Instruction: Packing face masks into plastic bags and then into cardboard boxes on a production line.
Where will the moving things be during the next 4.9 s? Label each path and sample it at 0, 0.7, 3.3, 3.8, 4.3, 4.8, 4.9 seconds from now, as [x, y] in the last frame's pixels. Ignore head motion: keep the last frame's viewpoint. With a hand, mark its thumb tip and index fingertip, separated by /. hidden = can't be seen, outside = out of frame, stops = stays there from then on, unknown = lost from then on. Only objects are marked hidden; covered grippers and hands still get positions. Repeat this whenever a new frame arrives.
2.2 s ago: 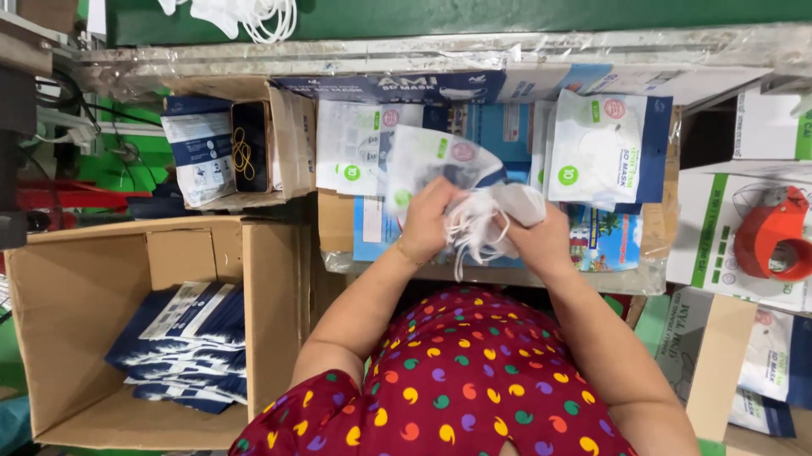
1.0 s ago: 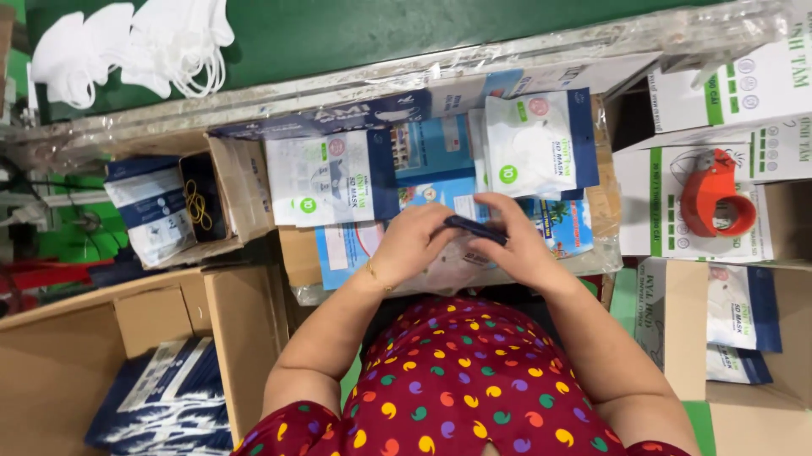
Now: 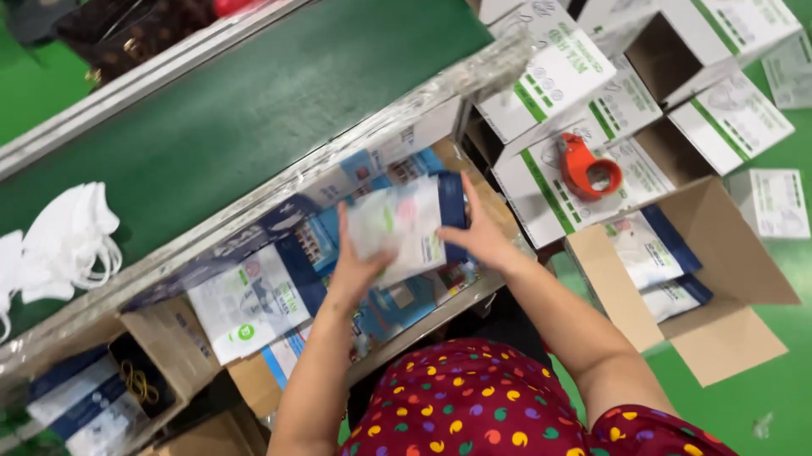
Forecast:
stack of filled mask bags: [406, 228] [682, 309] [686, 281] stops
left hand: [395, 256]/[342, 204] [441, 288]/[426, 241] unknown
right hand: [440, 236]/[462, 178] [702, 255]/[692, 250] [547, 363]/[550, 359] [594, 409]/[572, 407] [491, 320]/[493, 315] [355, 281]/[347, 258] [355, 283]/[348, 261]

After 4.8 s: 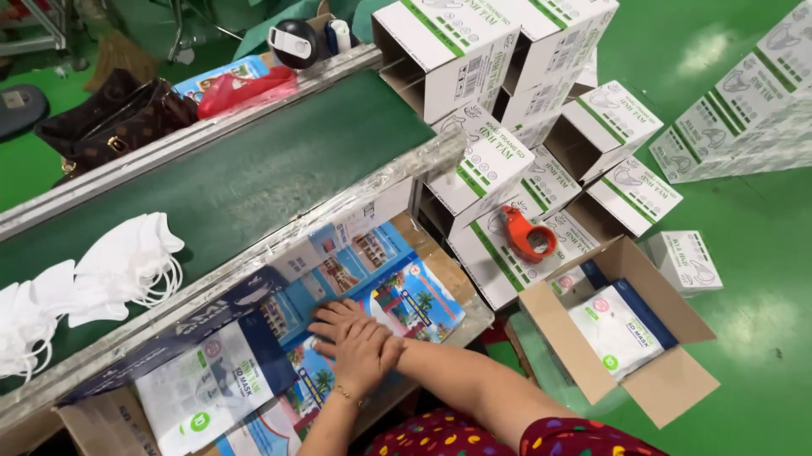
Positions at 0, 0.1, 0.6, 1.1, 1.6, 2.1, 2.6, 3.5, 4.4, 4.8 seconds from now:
stack of white face masks: [129, 262] [129, 262] [129, 262] [129, 262] [129, 262] [129, 262] [129, 262] [305, 320] [338, 363] [440, 333]
left hand: [402, 340]/[389, 330] [398, 339]/[388, 332] [390, 334]/[387, 330] [394, 349]/[385, 325] [376, 361]/[384, 327] [362, 352]/[369, 327] [269, 318]/[264, 290] [306, 361]/[288, 327] [330, 371]/[318, 336] [268, 365]/[246, 351]
right hand: [320, 348]/[313, 326] [320, 350]/[313, 328] [318, 345]/[313, 325] [317, 344]/[313, 323] [320, 344]/[313, 320] [326, 344]/[311, 320] [315, 340]/[308, 324] [324, 324]/[314, 297] [334, 372]/[324, 352] [372, 328]/[361, 323]

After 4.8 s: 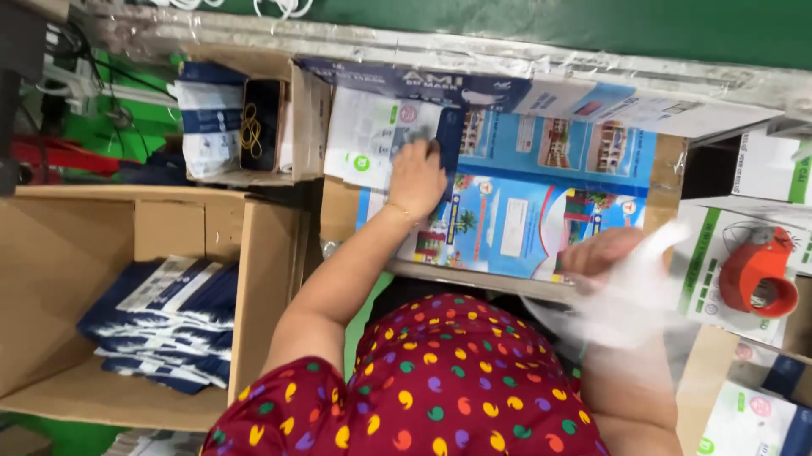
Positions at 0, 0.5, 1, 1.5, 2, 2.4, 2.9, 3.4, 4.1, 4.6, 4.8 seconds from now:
stack of white face masks: [628, 298] [513, 212] [513, 196] hidden hidden hidden hidden hidden hidden hidden hidden
white and navy mask bag: [400, 146] [405, 148] [450, 172] [467, 227] [482, 234] [552, 205] [631, 174] [682, 183] stops
stack of white face masks: [409, 7] [409, 7] [409, 7] [409, 7] [409, 7] [409, 7] outside [527, 186] [590, 290] [502, 229] [506, 207]
white and navy mask bag: hidden hidden [431, 143] [431, 143] [431, 143] [431, 143] [431, 143] [431, 143] [444, 159] [449, 154] [478, 156]
left hand: [442, 173]/[436, 145] [446, 150]/[434, 152] [490, 198]/[483, 197] [494, 197]/[490, 193] [502, 216]/[496, 208] [464, 106]/[464, 87] outside [476, 200]/[462, 133] [465, 192]/[460, 165] [468, 172]/[457, 173] [478, 207]/[472, 198]
right hand: [563, 230]/[558, 217] [519, 226]/[520, 213] [500, 210]/[499, 198] [493, 241]/[489, 228] [503, 222]/[510, 198] [595, 210]/[591, 206] [581, 218]/[607, 187] [533, 208]/[544, 182] [572, 249]/[559, 241] [511, 236]/[512, 213] [504, 214]/[513, 197]

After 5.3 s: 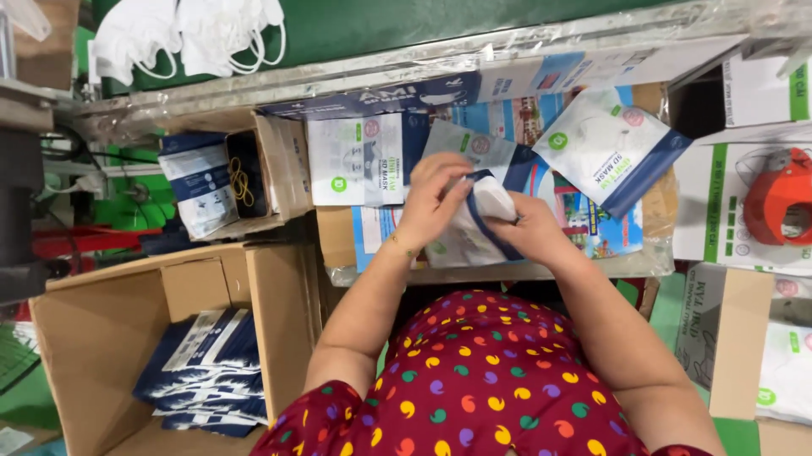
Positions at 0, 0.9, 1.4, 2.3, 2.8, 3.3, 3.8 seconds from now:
white and navy mask bag: [467, 228] [479, 237] [539, 168] [604, 141] [607, 153] stops
white and navy mask bag: [480, 152] [480, 152] [459, 176] [418, 158] [396, 177] stops
stack of white face masks: [230, 33] [230, 33] [230, 33] [230, 33] outside [436, 73] [488, 213]
left hand: [468, 186]/[467, 173] [490, 219]/[480, 212] [442, 167]/[436, 153] [387, 164]/[362, 136] [385, 20]/outside [420, 115]/[427, 104] [475, 228]/[471, 160]
right hand: [489, 225]/[483, 210] [501, 217]/[499, 208] [582, 172]/[575, 173] [587, 178]/[629, 151] [515, 210]/[516, 194] [523, 202]/[527, 172] [490, 234]/[513, 174]

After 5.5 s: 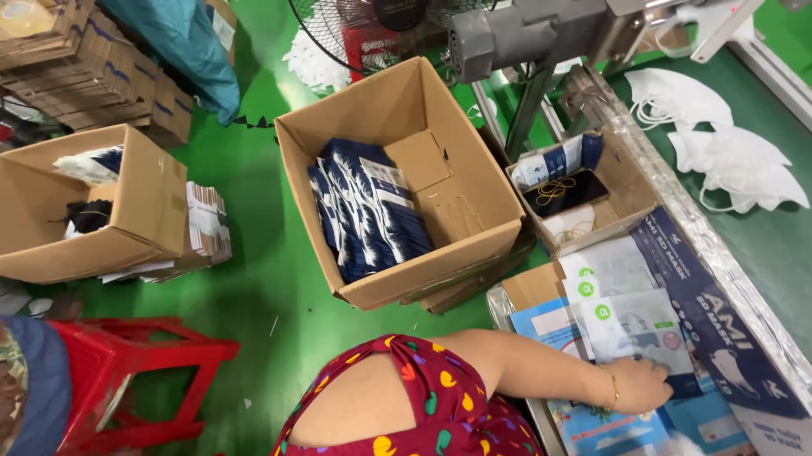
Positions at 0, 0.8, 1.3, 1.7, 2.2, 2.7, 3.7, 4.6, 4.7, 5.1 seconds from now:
white and navy mask bag: [634, 336] [659, 350] [682, 393] outside outside outside outside outside stops
stack of white face masks: hidden hidden hidden [769, 152] [769, 152] [769, 152] [769, 152] outside outside [688, 438]
left hand: [652, 400]/[655, 393] [662, 410]/[661, 400] [665, 449]/[657, 438] [695, 445]/[703, 431] [704, 445]/[696, 439] outside outside/[731, 453] [723, 381]/[748, 363] [668, 419]/[696, 393] [614, 411]/[681, 423]

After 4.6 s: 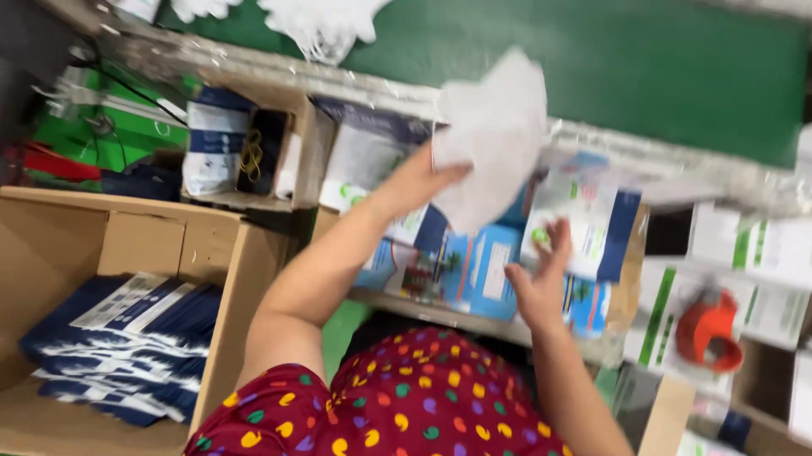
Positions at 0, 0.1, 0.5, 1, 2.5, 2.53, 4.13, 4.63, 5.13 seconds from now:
stack of white face masks: [488, 139] [506, 211] [467, 258] [512, 301] [480, 278] [478, 288] hidden hidden hidden
white and navy mask bag: [412, 222] [412, 222] [412, 222] [395, 191] [433, 270] [440, 275] [578, 222] [581, 229] [581, 229]
white and navy mask bag: hidden hidden hidden hidden [474, 219] [474, 219] [421, 187] [391, 198] [391, 198]
stack of white face masks: [324, 23] [324, 23] hidden hidden hidden hidden hidden hidden [399, 59]
left hand: [467, 174]/[469, 142] [471, 233]/[470, 193] [451, 258]/[481, 224] [438, 229]/[446, 203] [471, 257]/[472, 256] [475, 264]/[477, 265] [402, 211]/[413, 192] [410, 133]/[400, 94] [386, 42]/[380, 41]
right hand: [514, 258]/[552, 224] [501, 258]/[534, 222] [460, 277]/[491, 237] [512, 290]/[507, 273] [478, 298]/[472, 287] [477, 302]/[470, 292] [551, 240]/[569, 213] [492, 284]/[501, 263] [471, 289]/[470, 278]

